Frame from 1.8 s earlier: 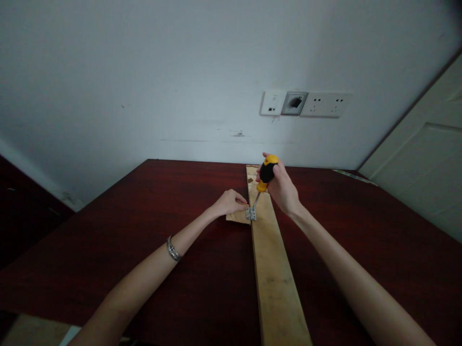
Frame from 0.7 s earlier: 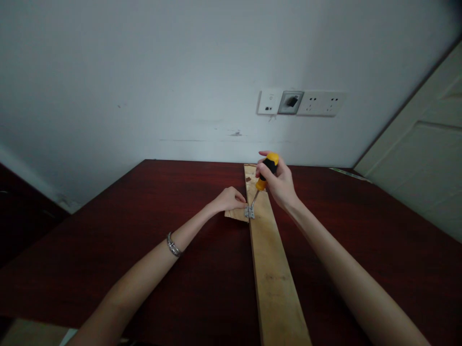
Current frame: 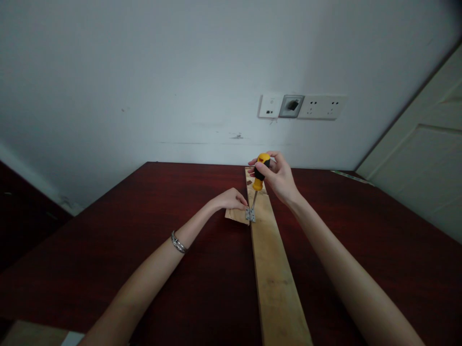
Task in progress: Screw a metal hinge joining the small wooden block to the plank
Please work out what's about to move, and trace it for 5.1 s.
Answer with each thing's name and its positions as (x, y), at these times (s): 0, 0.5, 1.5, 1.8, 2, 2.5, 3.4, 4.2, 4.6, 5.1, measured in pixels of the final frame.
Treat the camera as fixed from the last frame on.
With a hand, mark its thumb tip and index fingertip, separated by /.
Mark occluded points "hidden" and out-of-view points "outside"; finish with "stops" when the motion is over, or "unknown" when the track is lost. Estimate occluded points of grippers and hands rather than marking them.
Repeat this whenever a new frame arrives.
right hand: (258, 163)/(264, 157) (262, 163)/(259, 156) (257, 171)/(257, 152) (264, 167)/(258, 147) (259, 172)/(259, 150) (262, 169)/(257, 154) (257, 171)/(256, 152) (256, 171)/(253, 158) (264, 172)/(257, 152) (263, 171)/(260, 155)

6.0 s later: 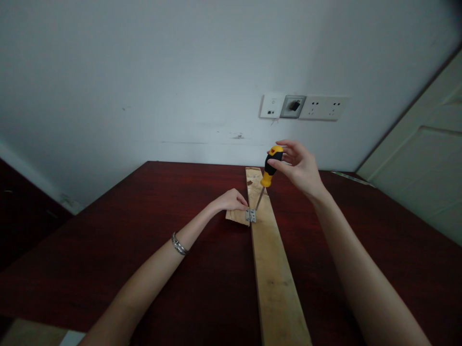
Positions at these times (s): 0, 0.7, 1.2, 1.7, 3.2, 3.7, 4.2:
yellow and black screwdriver: (269, 175) (283, 192) (281, 202) (280, 202) (278, 194) stops
right hand: (270, 163)/(276, 145) (275, 175)/(280, 175) (271, 187)/(274, 187) (271, 188)/(274, 188) (267, 207)/(264, 198) (267, 202)/(268, 196) (264, 206)/(270, 196)

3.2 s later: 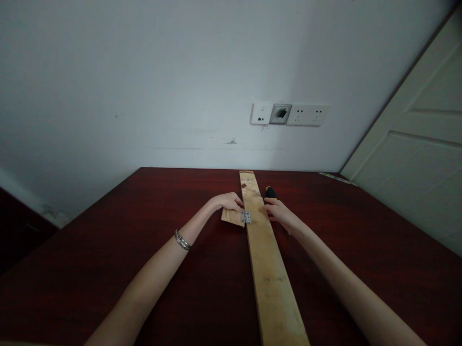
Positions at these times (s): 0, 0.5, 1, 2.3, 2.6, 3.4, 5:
left hand: (240, 213)/(246, 209) (239, 213)/(244, 209) (239, 215)/(245, 211) (249, 208)/(239, 214) (250, 209)/(237, 215) (250, 210)/(239, 215) (247, 204)/(243, 212)

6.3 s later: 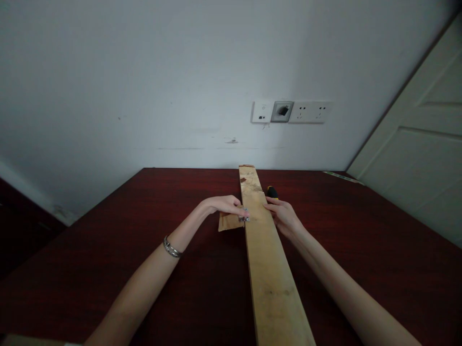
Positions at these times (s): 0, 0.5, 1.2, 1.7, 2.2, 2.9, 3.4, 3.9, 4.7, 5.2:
small wooden block: (231, 222) (229, 222) (228, 222) (228, 221) (229, 222) (227, 221) (229, 219) (227, 219) (226, 210) (232, 206)
left hand: (249, 217)/(242, 218) (250, 220)/(245, 219) (248, 220)/(243, 219) (248, 212)/(238, 218) (242, 220)/(242, 217) (240, 221)/(242, 218) (241, 214)/(241, 214) (241, 213)/(240, 213) (230, 199)/(234, 197) (242, 189)/(238, 197)

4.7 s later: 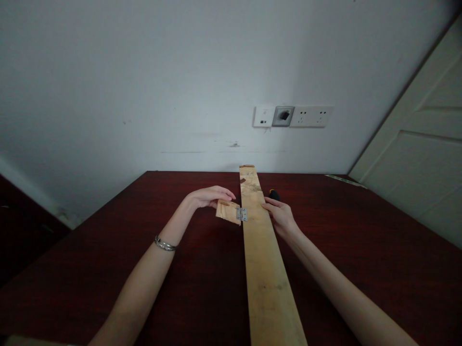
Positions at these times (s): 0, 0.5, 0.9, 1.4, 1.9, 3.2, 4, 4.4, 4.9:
small wooden block: (228, 212) (234, 208) (248, 212) (251, 217) (251, 220) (253, 223) (253, 212) (241, 205) (232, 209)
left hand: (232, 201)/(236, 199) (243, 191)/(239, 200) (259, 195)/(247, 207) (253, 206)/(245, 212) (253, 211)/(248, 214) (263, 229)/(264, 212) (258, 226)/(263, 195) (244, 216)/(254, 187) (229, 218)/(240, 193)
right hand: (261, 204)/(260, 197) (260, 206)/(258, 199) (258, 208)/(256, 200) (255, 208)/(252, 202) (258, 211)/(254, 200) (262, 209)/(260, 204) (264, 208)/(262, 203) stops

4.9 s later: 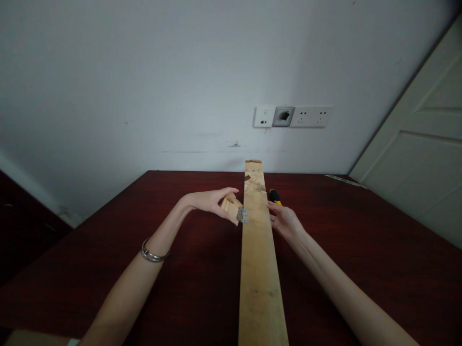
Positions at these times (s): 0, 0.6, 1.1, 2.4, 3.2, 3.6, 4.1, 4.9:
small wooden block: (232, 209) (228, 215) (228, 221) stops
left hand: (230, 217)/(240, 192) (232, 207)/(234, 207) (238, 222)/(233, 217) (242, 223)/(232, 222) unknown

